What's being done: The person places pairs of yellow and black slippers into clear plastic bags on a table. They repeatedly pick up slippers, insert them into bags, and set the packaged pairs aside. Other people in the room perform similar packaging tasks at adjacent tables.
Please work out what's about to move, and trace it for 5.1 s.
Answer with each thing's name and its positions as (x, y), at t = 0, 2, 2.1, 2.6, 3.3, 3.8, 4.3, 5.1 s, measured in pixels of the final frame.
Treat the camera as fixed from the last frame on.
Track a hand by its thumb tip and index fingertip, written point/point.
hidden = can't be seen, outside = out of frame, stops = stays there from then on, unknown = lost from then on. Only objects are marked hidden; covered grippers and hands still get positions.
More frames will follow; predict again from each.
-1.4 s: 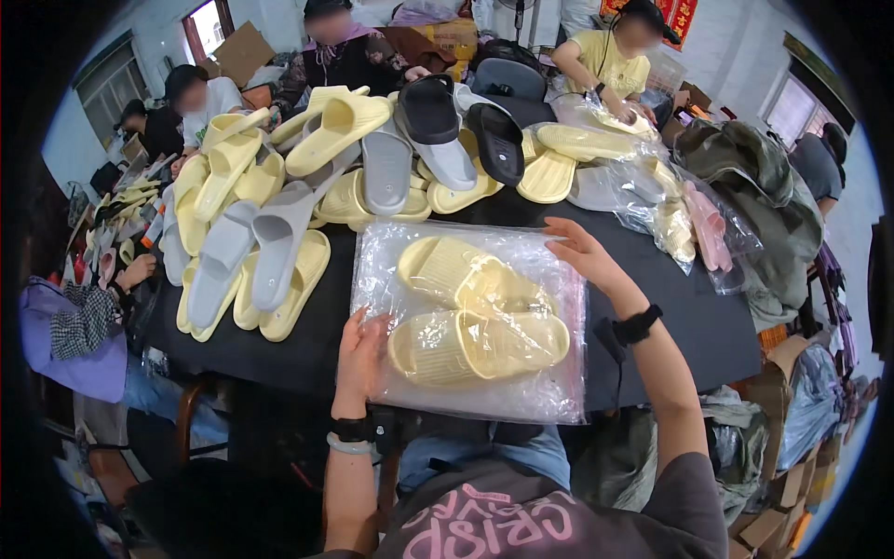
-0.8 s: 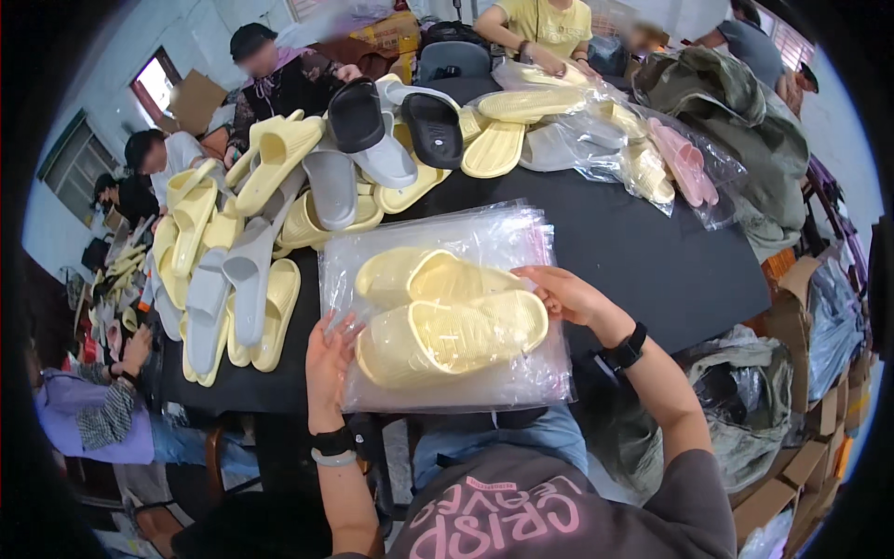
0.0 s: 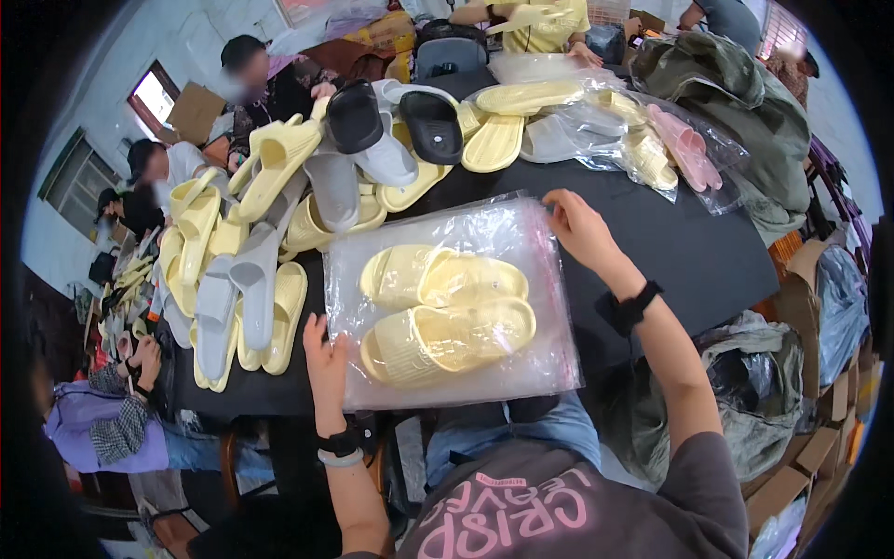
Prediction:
pair of yellow slippers: (444, 313) (444, 313) (444, 313) (442, 311) (621, 258) (411, 367) (508, 304) (504, 307)
left hand: (338, 337)/(317, 315) (388, 349)/(367, 322) (388, 350)/(367, 322) (385, 349)/(367, 321) (402, 347)/(373, 315) (393, 373)/(378, 342) (403, 343)/(376, 312) (336, 403)/(324, 385)
right hand: (547, 212)/(550, 207) (551, 294)/(518, 294) (547, 299)/(514, 297) (456, 338)/(436, 324) (647, 285)/(638, 267) (405, 402)/(394, 379) (511, 325)/(504, 297) (513, 323)/(510, 300)

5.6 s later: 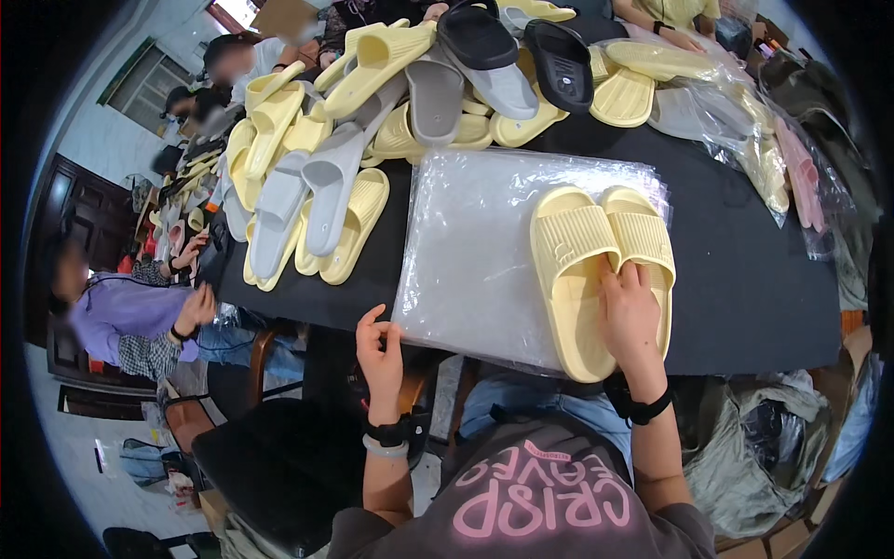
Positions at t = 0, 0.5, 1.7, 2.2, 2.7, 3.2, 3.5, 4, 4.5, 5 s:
pair of yellow slippers: (602, 275) (603, 275) (532, 250) (537, 257) (434, 233) (253, 173) (271, 151) stops
left hand: (398, 327)/(393, 326) (407, 321)/(404, 299) (465, 288)/(450, 251) (544, 283)/(545, 245) (418, 254)/(413, 242) (244, 182)/(246, 180) (286, 142)/(273, 123) (473, 279)/(459, 234) (449, 224)/(442, 185) (430, 170)/(431, 163)
right hand: (603, 291)/(606, 262) (600, 290)/(604, 262) (550, 292)/(541, 251) (609, 313)/(618, 279) (608, 316)/(611, 284) (603, 318)/(608, 287) (603, 318)/(610, 287) (584, 328)/(608, 283) stops

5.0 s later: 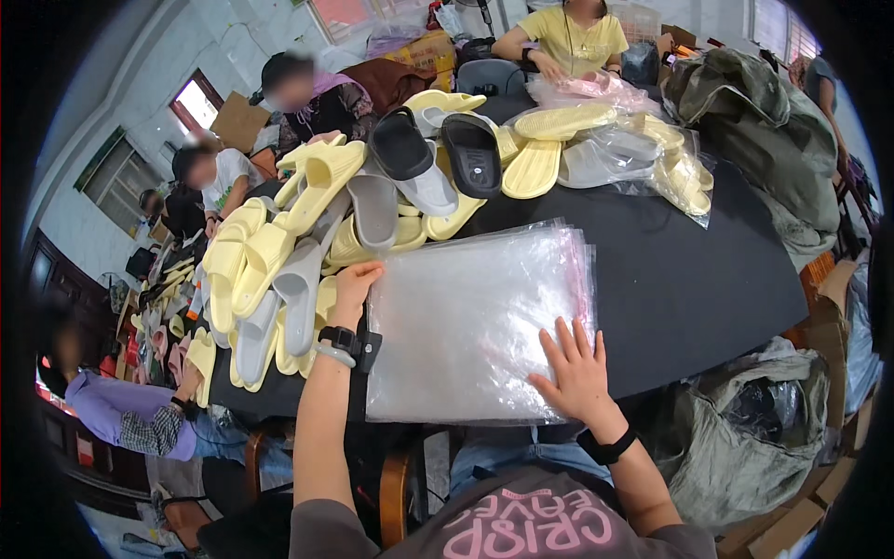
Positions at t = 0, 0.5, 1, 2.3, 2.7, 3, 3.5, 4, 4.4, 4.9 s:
pair of yellow slippers: (683, 182) (683, 182) (683, 182) (679, 311) (673, 314) (677, 312) (487, 305) (485, 301) (484, 302) (485, 308)
clear plastic bag: (680, 186) (680, 186) (680, 186) (678, 292) (674, 297) (681, 312) (506, 308) (496, 313) (489, 316) (491, 334)
left hand: (380, 271)/(381, 264) (472, 372)/(470, 332) (511, 375)/(492, 338) (516, 376)/(496, 338) (518, 375)/(498, 336) (526, 374)/(504, 336) (536, 393)/(524, 354) (535, 379)/(511, 345) (500, 390)/(479, 363) (365, 356)/(352, 338)
right hand: (533, 377)/(547, 333) (526, 377)/(540, 333) (595, 323)/(584, 302) (650, 353)/(655, 345) (676, 316)/(685, 305) (711, 278)/(715, 278) (498, 244)/(494, 242) (562, 314)/(566, 262) (572, 358)/(575, 348) (583, 388)/(583, 381)

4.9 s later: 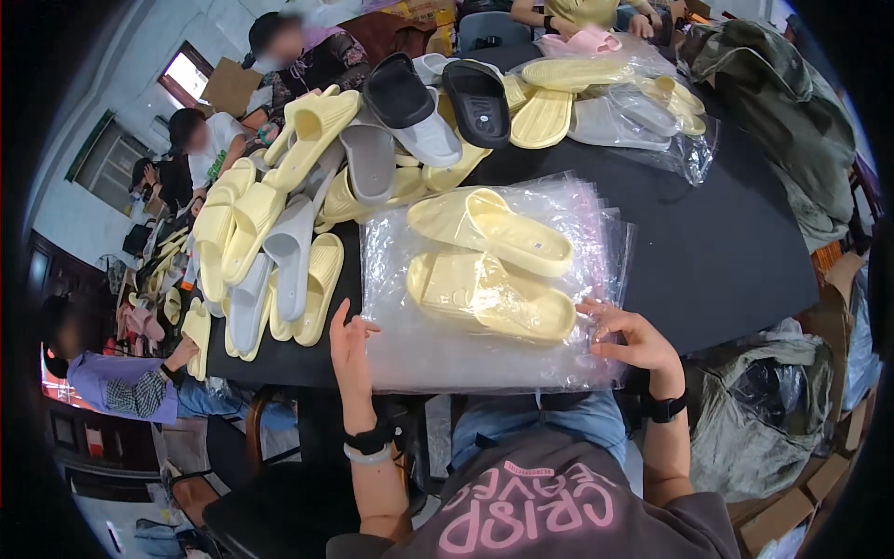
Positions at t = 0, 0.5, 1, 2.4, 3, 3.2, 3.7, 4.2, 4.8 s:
pair of yellow slippers: (490, 266) (486, 293) (477, 294) (674, 267) (480, 287) (488, 288) (484, 273) (352, 332) (210, 355)
left hand: (360, 320)/(347, 301) (363, 371)/(353, 352) (395, 346)/(374, 312) (457, 335)/(425, 298) (421, 336)/(409, 311) (418, 331)/(413, 309) (502, 293)/(479, 261) (358, 356)/(339, 336) (208, 373)/(209, 367)
right hand: (595, 355)/(595, 349) (602, 339)/(594, 338) (533, 305)/(509, 275) (672, 322)/(691, 272) (537, 318)/(542, 273) (559, 322)/(576, 281) (565, 324)/(557, 313) (565, 328)/(560, 307) (574, 325)/(570, 311)

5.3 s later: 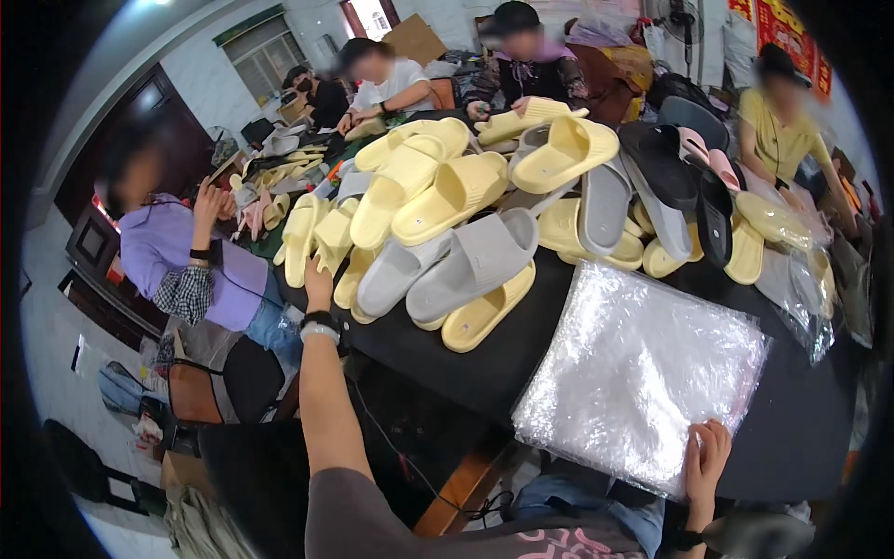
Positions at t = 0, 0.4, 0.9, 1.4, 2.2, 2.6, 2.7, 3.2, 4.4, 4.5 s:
pair of yellow slippers: (317, 238) (337, 260) stops
pair of yellow slippers: (817, 279) (817, 279) (817, 279) (817, 279) (821, 334) (797, 395) (805, 392) (767, 386) (642, 381) (642, 381)
clear plastic bag: (817, 288) (817, 288) (817, 288) (817, 288) (822, 338) (804, 384) (810, 381) (766, 390) (650, 385) (651, 385)
left hand: (325, 267)/(317, 254) (506, 362)/(509, 322) (572, 389)/(574, 344) (630, 429)/(634, 386) (641, 427)/(646, 388) (647, 429)/(651, 390) (647, 429)/(652, 391) (660, 435)/(660, 395) (594, 431)/(598, 396) (581, 428)/(584, 392)
right hand: (695, 444)/(697, 432) (691, 457)/(697, 428) (678, 447)/(698, 415) (672, 442)/(692, 409) (819, 338)/(832, 322) (814, 357)/(816, 357) (827, 353)/(827, 354) (841, 353)/(832, 337) (693, 455)/(720, 428) (693, 455)/(721, 429)

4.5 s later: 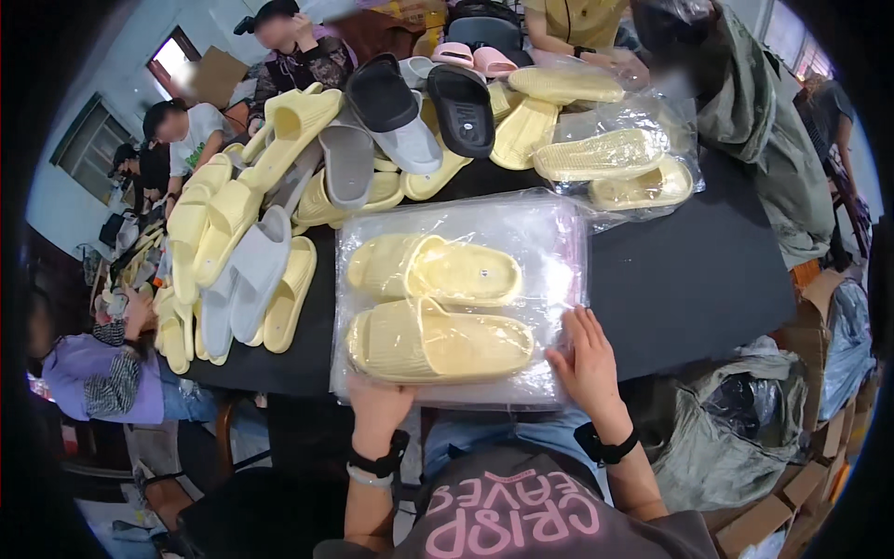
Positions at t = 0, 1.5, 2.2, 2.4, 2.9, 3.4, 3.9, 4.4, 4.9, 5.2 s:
pair of yellow slippers: (437, 307) (437, 307) (480, 303) (536, 309) (672, 298) (464, 293) (466, 299) (461, 303) (447, 314) (439, 311)
left hand: (416, 374)/(399, 340) (365, 335)/(353, 308) (395, 330)/(369, 302) (407, 333)/(373, 302) (414, 334)/(373, 301) (399, 335)/(375, 303) (432, 343)/(423, 311) (465, 329)/(460, 295) (462, 340)/(454, 303) (450, 335)/(437, 299)
right hand: (552, 352)/(572, 313) (499, 348)/(478, 325) (499, 323)/(488, 311) (564, 331)/(554, 324) (676, 337)/(668, 309) (448, 326)/(447, 301) (533, 346)/(549, 304) (531, 350)/(537, 312) (524, 358)/(521, 319) (521, 355)/(524, 313)

